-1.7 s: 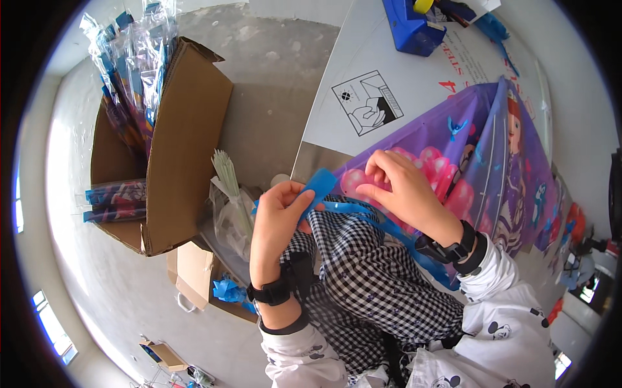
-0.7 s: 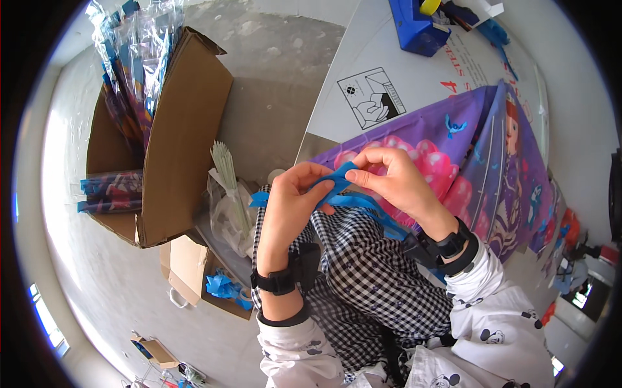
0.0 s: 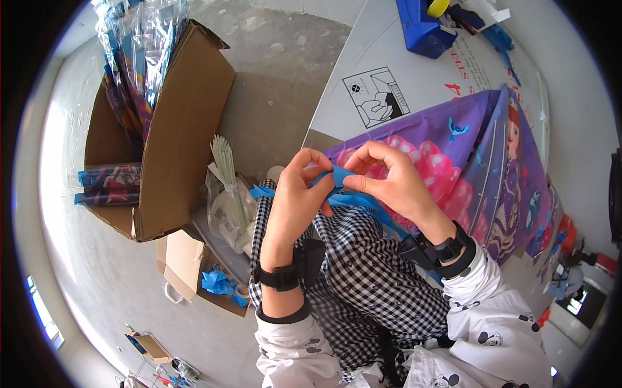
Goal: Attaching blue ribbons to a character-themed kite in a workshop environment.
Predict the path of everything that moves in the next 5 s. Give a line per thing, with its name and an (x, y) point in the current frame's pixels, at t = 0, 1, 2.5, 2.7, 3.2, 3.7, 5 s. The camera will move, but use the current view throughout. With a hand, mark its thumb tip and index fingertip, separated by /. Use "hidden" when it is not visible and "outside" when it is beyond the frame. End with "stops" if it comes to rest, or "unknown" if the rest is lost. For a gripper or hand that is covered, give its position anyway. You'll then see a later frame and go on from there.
left hand: (332, 176)/(325, 168) (338, 182)/(332, 180) (319, 187)/(330, 171) (320, 185)/(330, 169) (327, 188)/(336, 170) stops
right hand: (345, 180)/(348, 167) (351, 164)/(352, 166) (346, 165)/(361, 162) stops

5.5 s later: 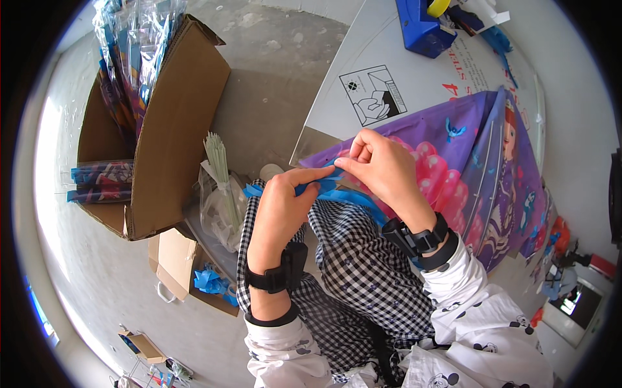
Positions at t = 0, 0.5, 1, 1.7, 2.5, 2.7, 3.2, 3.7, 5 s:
blue ribbon: (328, 178) (328, 178) (293, 179) (321, 172) (320, 174) (321, 173) (322, 173) (329, 171) (327, 180)
left hand: (316, 185)/(328, 168) (315, 188)/(327, 171) (277, 198)/(291, 178) (309, 189)/(320, 173) (309, 191)/(318, 176) (308, 191)/(318, 175) (309, 190)/(320, 174) (315, 187)/(327, 171) (314, 187)/(328, 166)

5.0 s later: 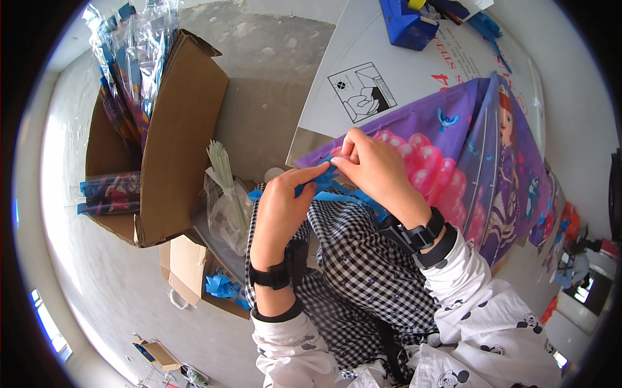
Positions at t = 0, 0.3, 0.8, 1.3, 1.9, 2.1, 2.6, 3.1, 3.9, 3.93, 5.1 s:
blue ribbon: (324, 177) (325, 172) (326, 174) (322, 175) (328, 172) (323, 174) (328, 172) (328, 175) (324, 175) (322, 177) (235, 323)
piece of clear tape: hidden hidden hidden (423, 24) (426, 31) (406, 54) (309, 141) (326, 141) (332, 157) (328, 159) hidden

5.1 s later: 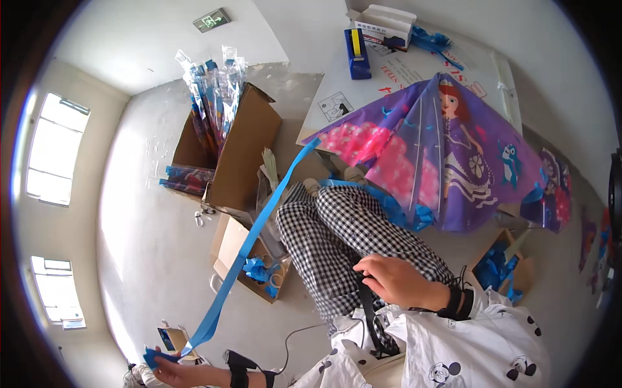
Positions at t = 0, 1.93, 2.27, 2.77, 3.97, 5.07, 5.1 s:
blue ribbon: (255, 233) (314, 149) (297, 167) (333, 162) stops
short blue ribbon piece: hidden (376, 280) (388, 294) (405, 313) (507, 312) (511, 274) (503, 273)
left hand: (156, 361)/(153, 357) (315, 172)/(313, 157) (300, 166)/(300, 146) (245, 178)/(235, 168) (400, 223)/(395, 221) (463, 272)/(459, 269) (461, 271)/(458, 268)
right hand: (367, 282)/(360, 269) (436, 276)/(422, 280) (447, 293)/(431, 294) (469, 306)/(454, 305) (511, 327)/(510, 321) (513, 280)/(510, 280) (507, 279)/(503, 278)

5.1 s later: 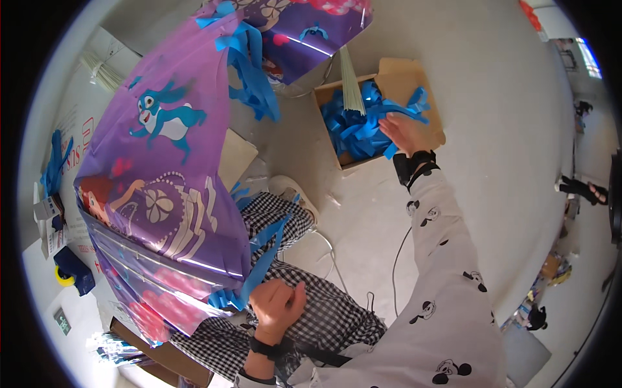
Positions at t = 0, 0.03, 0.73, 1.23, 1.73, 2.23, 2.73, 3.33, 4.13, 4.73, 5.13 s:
short blue ribbon piece: (377, 118) (369, 129) (369, 129) (369, 129) hidden hidden hidden hidden hidden hidden hidden
blue ribbon: hidden hidden (388, 146) (410, 142) (466, 164) outside outside (354, 342) (230, 375) (256, 345) (301, 351)
left hand: (301, 284)/(288, 301) (298, 284)/(286, 302) (296, 284)/(286, 302) (293, 278)/(284, 298) (304, 301)/(295, 310) outside outside outside outside (272, 351)/(280, 344) (261, 348)/(254, 330)
right hand: (390, 113)/(386, 116) (382, 122)/(379, 123) (386, 165)/(389, 159) (434, 156)/(442, 157) (528, 165)/(536, 161) unknown

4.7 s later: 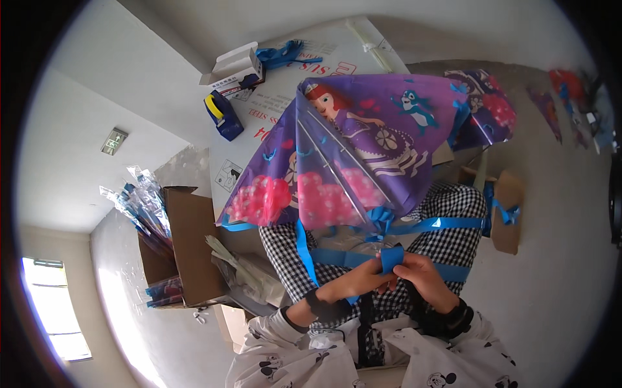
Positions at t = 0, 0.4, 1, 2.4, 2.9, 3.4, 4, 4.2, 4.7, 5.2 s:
blue ribbon: (391, 259) (437, 266) (472, 268) (453, 255) (445, 249) (411, 242) (377, 243) (375, 239) (425, 256) (424, 254)
purple princess kite: (350, 145) (350, 145) (354, 147) (348, 155) (337, 155) (338, 159) (328, 159) (328, 159) (330, 157) (340, 154)
left hand: (396, 273)/(397, 277) (385, 269)/(389, 253) (363, 219)/(390, 195) (326, 227)/(334, 207) (322, 215)/(320, 211) (258, 235)/(253, 235) (265, 242)/(264, 238) (329, 236)/(333, 236) (342, 225)/(346, 228) (209, 247)/(211, 241)
right hand: (394, 265)/(382, 263) (512, 214)/(505, 214) (544, 288)/(542, 288) (515, 264)/(509, 268) (513, 268)/(509, 269) (419, 233)/(407, 235) (353, 226)/(363, 232) (350, 224)/(348, 229) (461, 244)/(450, 239) (471, 247)/(458, 245)

